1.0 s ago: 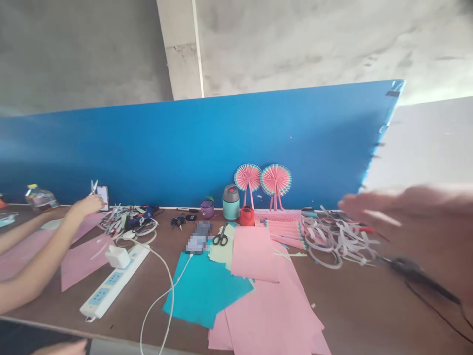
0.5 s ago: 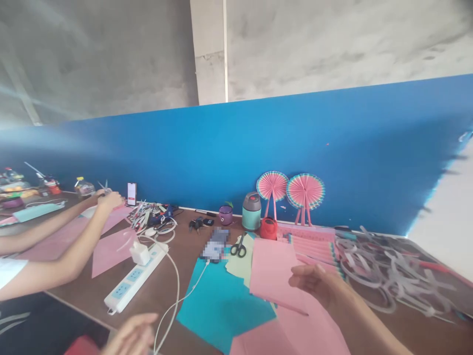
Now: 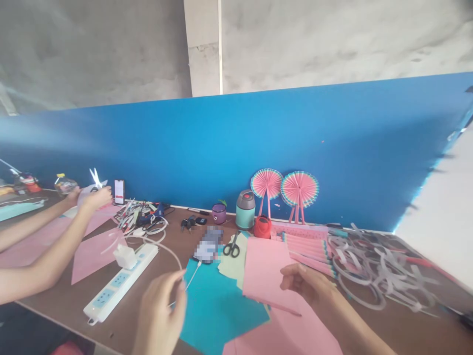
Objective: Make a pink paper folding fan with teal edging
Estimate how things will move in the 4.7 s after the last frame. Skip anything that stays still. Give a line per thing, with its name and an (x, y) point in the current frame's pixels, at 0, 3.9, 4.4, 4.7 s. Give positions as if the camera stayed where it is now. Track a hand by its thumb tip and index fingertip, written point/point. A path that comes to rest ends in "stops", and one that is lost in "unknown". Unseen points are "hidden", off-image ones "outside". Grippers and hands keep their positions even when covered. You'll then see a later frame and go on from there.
white charger plug with cable: (125, 256) (97, 280) (98, 282) (99, 284)
right hand: (298, 264)/(283, 272) (92, 284)/(97, 278) unknown

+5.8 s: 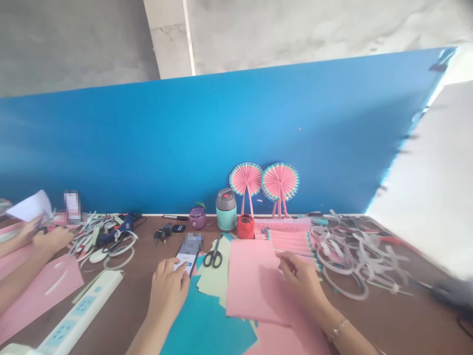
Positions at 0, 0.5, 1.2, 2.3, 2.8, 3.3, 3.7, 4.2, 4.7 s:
left hand: (183, 271)/(189, 265) (183, 273)/(190, 265) (179, 270)/(183, 257) (188, 247)/(193, 243) (184, 253)/(192, 246) (188, 253)/(194, 247) (188, 254)/(194, 248) (187, 253)/(193, 252) (185, 253)/(192, 248)

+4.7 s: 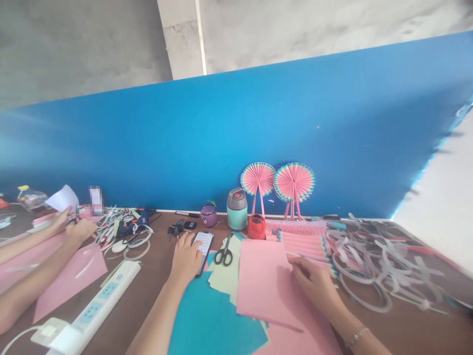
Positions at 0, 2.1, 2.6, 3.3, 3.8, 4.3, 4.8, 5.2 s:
pink paper sheet with teal edging: (265, 282) (265, 282) (265, 282) (265, 282) (265, 282) (265, 272) (264, 277) (263, 277)
left hand: (195, 249)/(201, 245) (193, 252)/(201, 250) (193, 255)/(203, 254) (192, 256)/(203, 254) (194, 254)/(204, 246) (258, 296)/(267, 297) (247, 318)/(251, 317) (240, 312)/(248, 315)

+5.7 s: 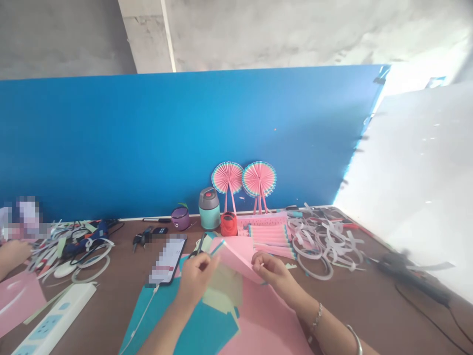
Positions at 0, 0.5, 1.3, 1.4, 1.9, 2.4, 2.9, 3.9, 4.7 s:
pink paper sheet with teal edging: (240, 256) (236, 244) (240, 252) (241, 252) (229, 246) stops
left hand: (217, 255)/(205, 273) (224, 272)/(226, 278) (216, 264)/(227, 259) (210, 265)/(223, 260) (219, 271)/(223, 278) (227, 281)/(231, 287) (217, 278)/(215, 286) (209, 277)/(211, 283) (213, 279)/(228, 291)
right hand: (253, 264)/(260, 274) (255, 282)/(252, 271) (269, 267)/(259, 263) (272, 271)/(260, 266) (267, 272)/(256, 271) (254, 278)/(249, 283) (254, 272)/(259, 281) (254, 273)/(261, 276) (251, 279)/(240, 282)

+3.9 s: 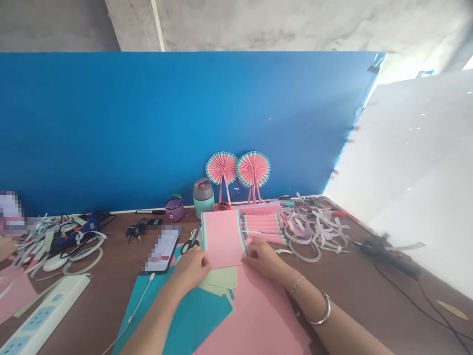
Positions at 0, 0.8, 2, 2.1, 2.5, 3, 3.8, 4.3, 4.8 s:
left hand: (205, 264)/(206, 269) (208, 266)/(222, 276) (195, 270)/(212, 275) (196, 270)/(212, 275) (197, 268)/(212, 273) (198, 266)/(212, 275) (208, 281)/(216, 282) (212, 283)/(216, 286) (206, 264)/(213, 264)
right hand: (248, 259)/(255, 261) (245, 264)/(234, 267) (249, 252)/(254, 261) (248, 252)/(254, 261) (247, 265)/(247, 261) (252, 257)/(247, 262) (254, 273)/(244, 269) (251, 278)/(248, 278) (252, 262)/(250, 266)

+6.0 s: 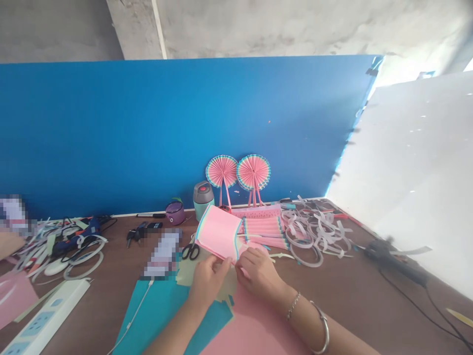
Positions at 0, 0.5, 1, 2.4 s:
pink paper sheet with teal edging: (218, 234) (231, 230) (223, 240) (222, 242)
left hand: (227, 257)/(226, 271) (216, 260)/(226, 248) (217, 269)/(221, 276) (205, 269)/(202, 276)
right hand: (240, 263)/(241, 271) (244, 265)/(238, 263) (249, 266)/(246, 270) (248, 261)/(253, 265)

